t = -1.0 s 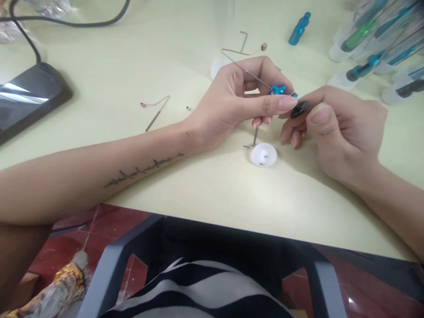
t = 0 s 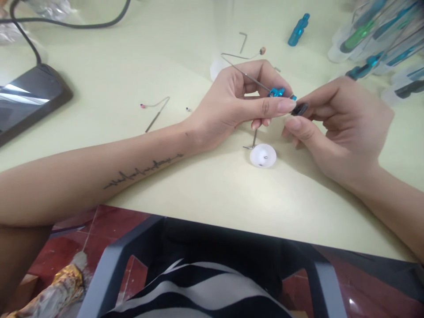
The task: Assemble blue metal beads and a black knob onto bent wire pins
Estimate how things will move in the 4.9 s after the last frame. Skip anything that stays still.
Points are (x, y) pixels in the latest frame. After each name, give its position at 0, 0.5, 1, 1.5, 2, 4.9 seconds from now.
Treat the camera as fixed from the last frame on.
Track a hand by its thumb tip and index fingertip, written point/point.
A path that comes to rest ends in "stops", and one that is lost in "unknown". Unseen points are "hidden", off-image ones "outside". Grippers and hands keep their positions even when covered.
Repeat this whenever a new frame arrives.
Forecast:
blue metal bead with bent wire pin: (279, 93) (279, 96) (281, 99) (275, 97) (269, 94) (289, 81)
black knob: (299, 110) (298, 112) (291, 110) (287, 107) (281, 105) (300, 89)
left hand: (299, 103)/(288, 103) (308, 113)/(286, 104) (304, 111)/(284, 105) (295, 111)/(282, 100) (291, 109)/(274, 97) unknown
right hand: (285, 127)/(296, 117) (284, 127)/(293, 123) (286, 121)/(286, 129) (308, 103)/(286, 126) (300, 99)/(277, 128) (322, 75)/(291, 114)

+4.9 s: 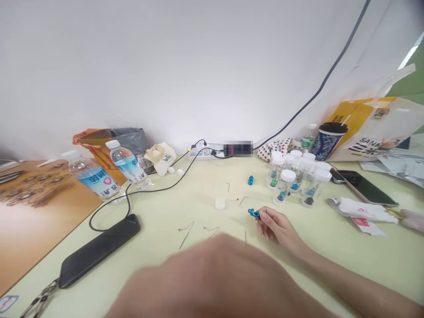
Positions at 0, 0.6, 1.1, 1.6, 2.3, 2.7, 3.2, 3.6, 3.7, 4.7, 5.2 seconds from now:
blue metal bead with bent wire pin: (253, 213) (253, 214) (252, 218) (252, 232) (245, 230) (245, 229) (244, 228) (245, 231) (248, 231) (234, 207) (227, 193)
black knob: (258, 216) (259, 216) (257, 220) (255, 224) (252, 229) (251, 226) (250, 225) (252, 229) (253, 229) (233, 208) (221, 195)
right hand: (262, 212)/(261, 226) (261, 214)/(259, 225) (259, 219)/(261, 233) (254, 224)/(263, 243) (260, 221)/(255, 231) (271, 222)/(252, 229) (273, 223)/(253, 232) (254, 233)/(247, 229) (254, 232)/(249, 233) (258, 216)/(253, 210) (250, 177)/(242, 181)

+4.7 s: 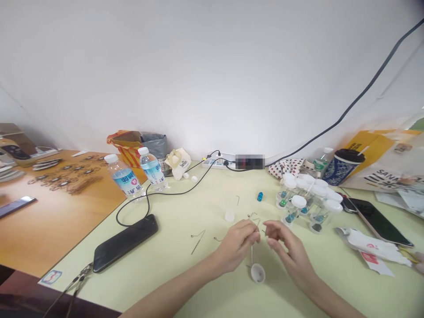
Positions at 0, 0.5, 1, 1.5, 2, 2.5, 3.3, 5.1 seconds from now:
blue metal bead with bent wire pin: (248, 227) (243, 214) (236, 206) (233, 208) (227, 210) (221, 207) (227, 216) (237, 225)
black knob: (246, 227) (238, 215) hidden hidden hidden hidden hidden hidden
small metal hex key: (268, 233) (268, 233) hidden hidden hidden hidden (258, 207) hidden
left hand: (258, 235)/(260, 246) (236, 214)/(233, 202) (233, 215)/(237, 203) (233, 213)/(235, 200) (231, 212)/(234, 200) (227, 206)/(226, 194) (238, 216)/(237, 205) (241, 217)/(237, 205)
right hand: (268, 238)/(263, 230) (266, 204)/(258, 206) (247, 203)/(240, 205) (248, 207)/(237, 206) (240, 216)/(233, 206) (247, 212)/(243, 206) (270, 214)/(268, 219) unknown

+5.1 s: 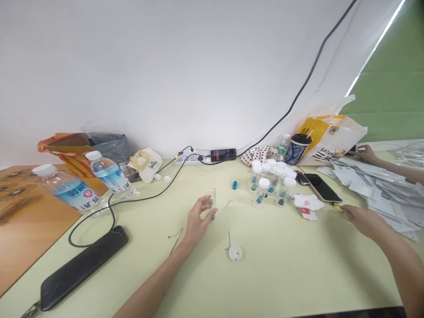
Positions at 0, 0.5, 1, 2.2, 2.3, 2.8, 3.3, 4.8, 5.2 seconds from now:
blue metal bead with bent wire pin: (213, 217) (213, 217) hidden hidden hidden (199, 201) (214, 188) (243, 195) (243, 195)
clear plastic tube: (209, 207) (209, 208) (214, 207) (217, 219) (217, 219) (195, 191) (211, 178) (244, 187) (244, 187)
white tube cap: hidden hidden (307, 167) (217, 215) (217, 215) (192, 180) (208, 167) (245, 176) (245, 176)
clear plastic tube: (166, 176) (166, 176) (166, 176) (166, 176) (166, 176) (166, 176) (166, 176) (158, 186) (217, 223)
left hand: (215, 208)/(211, 198) (215, 209)/(211, 199) (216, 213)/(214, 202) (221, 222)/(219, 219) (222, 222)/(218, 218) (198, 185)/(197, 184) (217, 176)/(213, 172) (165, 185)/(160, 184) (222, 225)/(220, 213)

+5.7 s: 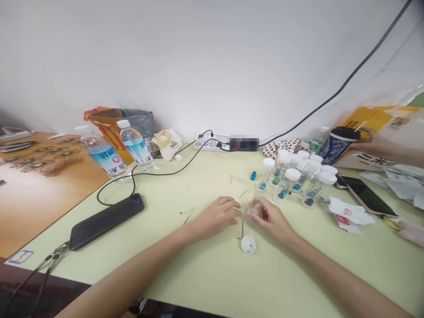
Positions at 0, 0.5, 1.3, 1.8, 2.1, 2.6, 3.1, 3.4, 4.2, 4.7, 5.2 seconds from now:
clear plastic tube: (255, 209) (258, 202) (257, 199) stops
bent wire pin with red tip: (189, 215) (189, 215) (205, 206) (207, 205) (223, 188) (249, 219) (256, 216) (257, 215) (256, 218) (249, 229) (233, 257)
bent wire pin with dark tip: (207, 224) (207, 224) (207, 224) (207, 224) (207, 224) (206, 218) (206, 211) (218, 201) stops
blue metal bead: (253, 176) (253, 176) (253, 176) (253, 176) (253, 176) (253, 176) (253, 176) (254, 176) (250, 177) (231, 206) (237, 223)
left hand: (236, 220)/(242, 216) (208, 194)/(207, 196) (206, 195)/(202, 196) (200, 198)/(199, 203) (214, 189)/(216, 192) (235, 205)/(239, 202) (247, 198)/(244, 189) (257, 179)/(254, 172) (256, 177)/(254, 172) (235, 210)/(235, 205) (239, 230)/(242, 226)
right hand: (251, 213)/(251, 208) (257, 207)/(255, 194) (259, 207)/(256, 195) (261, 203)/(264, 189) (263, 213)/(261, 200) (253, 223)/(252, 226) (260, 219)/(261, 223) (261, 218)/(261, 222) (259, 221)/(259, 224) (252, 241)/(252, 246) (237, 257)/(239, 265)

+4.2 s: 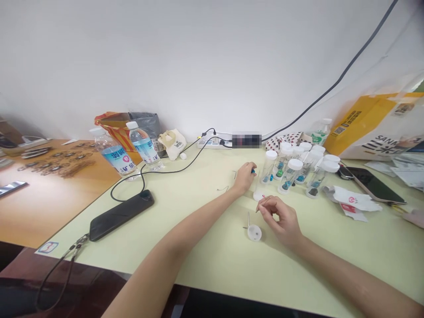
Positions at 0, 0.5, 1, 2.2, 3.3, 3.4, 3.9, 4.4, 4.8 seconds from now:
bent wire pin with red tip: (260, 206) (254, 216) (240, 244) (248, 218) (244, 219) stops
blue metal bead: (253, 171) (235, 197) (242, 214) (246, 233) stops
metal hex key: (248, 219) (248, 219) (248, 219) hidden hidden hidden (244, 223) (258, 197) (271, 197)
left hand: (259, 171)/(257, 167) (240, 201)/(239, 196) (244, 220)/(247, 216) (254, 244)/(245, 234) (223, 196)/(220, 198) (217, 197)/(218, 199) (210, 198)/(217, 197) stops
right hand: (263, 209)/(263, 212) (257, 227)/(257, 231) (243, 242)/(245, 250) (253, 224)/(254, 228) (258, 209)/(254, 211) (257, 209)/(254, 210) (253, 221)/(251, 223) (266, 203)/(264, 204) (279, 197)/(279, 203)

